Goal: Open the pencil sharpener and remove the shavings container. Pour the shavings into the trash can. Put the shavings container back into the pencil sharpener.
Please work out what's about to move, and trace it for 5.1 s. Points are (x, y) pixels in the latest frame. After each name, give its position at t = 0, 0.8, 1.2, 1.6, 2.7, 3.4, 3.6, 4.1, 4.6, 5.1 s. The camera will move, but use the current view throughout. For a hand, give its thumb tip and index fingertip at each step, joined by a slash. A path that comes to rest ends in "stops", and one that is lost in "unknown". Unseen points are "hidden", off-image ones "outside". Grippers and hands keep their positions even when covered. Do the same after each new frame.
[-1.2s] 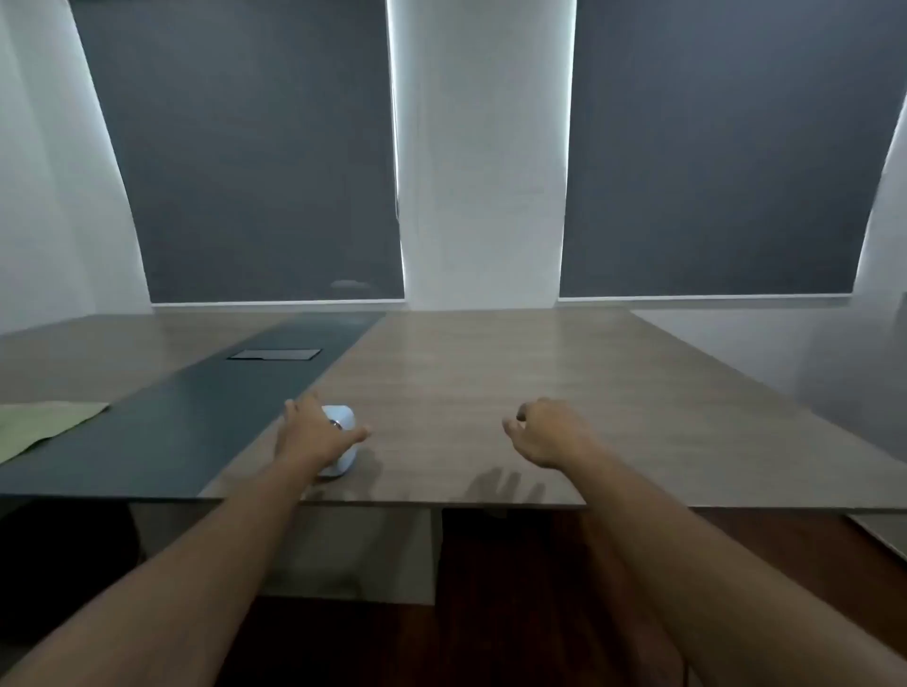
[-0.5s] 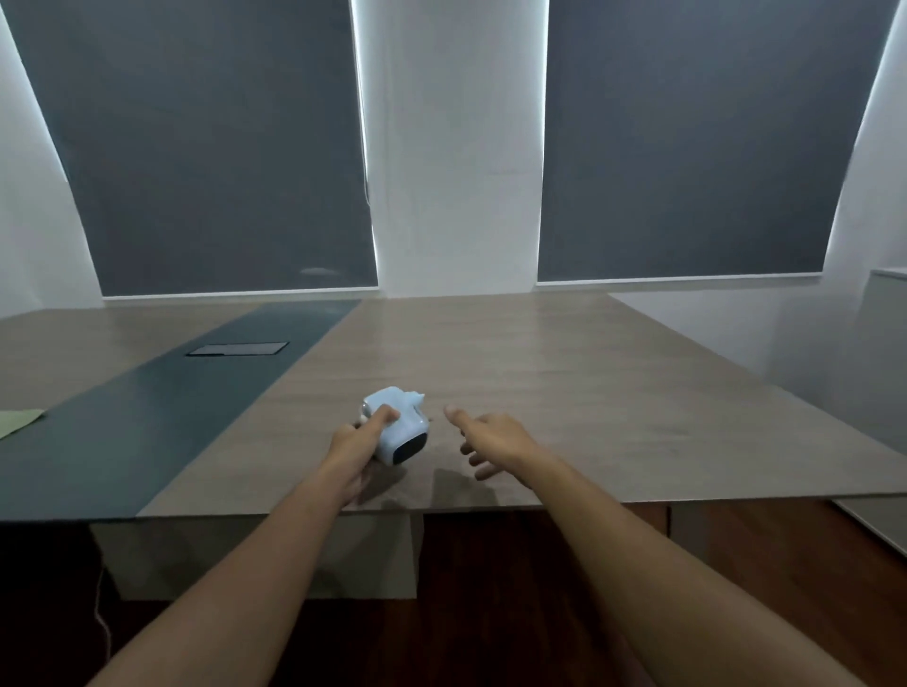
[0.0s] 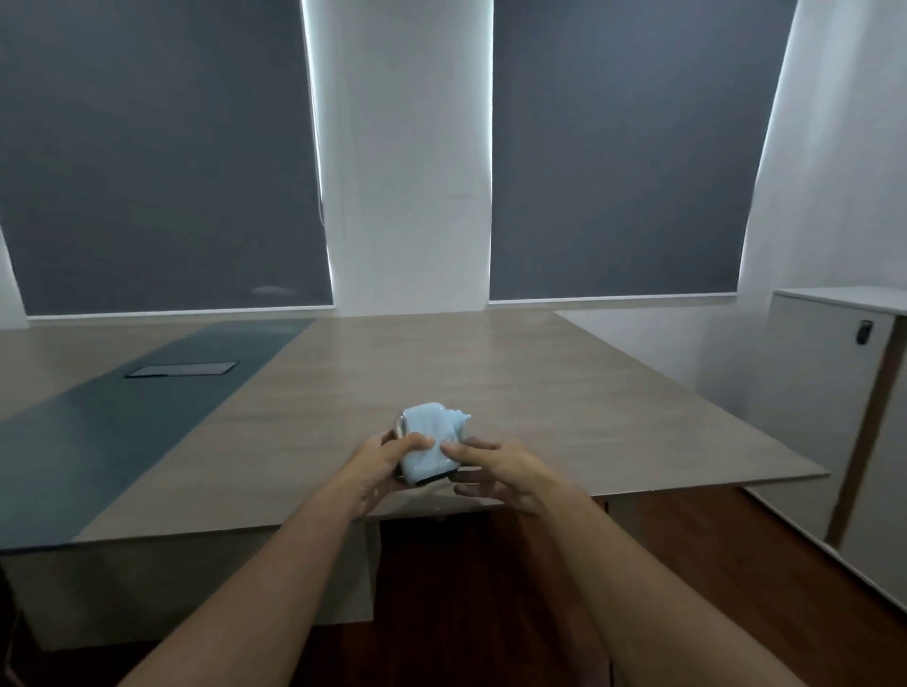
translucent shavings container: hidden (540, 461) (572, 454) (684, 489) outside outside outside outside outside (665, 502)
left hand: (435, 444)/(430, 434) (446, 461)/(407, 437) (461, 428)/(408, 403) (616, 452)/(588, 435) outside outside outside outside outside/(689, 679) (604, 450)/(584, 461)
right hand: (439, 451)/(444, 454) (550, 466)/(559, 444) (582, 463)/(592, 442) (691, 507)/(707, 475) outside outside outside outside outside (639, 470)/(667, 486)

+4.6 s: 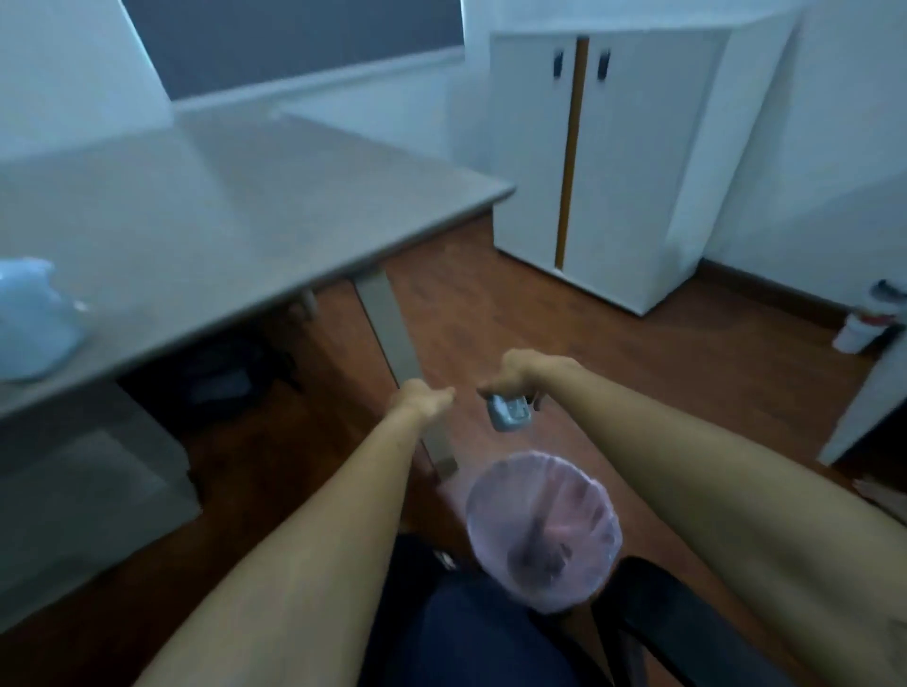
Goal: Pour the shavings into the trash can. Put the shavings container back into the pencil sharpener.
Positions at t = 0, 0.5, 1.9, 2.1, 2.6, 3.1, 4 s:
light blue pencil sharpener: (34, 320) (34, 320) outside outside (6, 282) (24, 281) outside
translucent shavings container: (509, 411) (317, 238) (40, 240) (39, 248) (30, 266) hidden hidden
left hand: (456, 388)/(429, 398) (197, 190)/(188, 219) outside outside outside outside outside
right hand: (475, 394)/(510, 401) (268, 207)/(317, 219) (50, 214)/(72, 228) (45, 226)/(66, 238) (26, 251)/(67, 257) (9, 220)/(45, 283) (89, 192)/(88, 260)

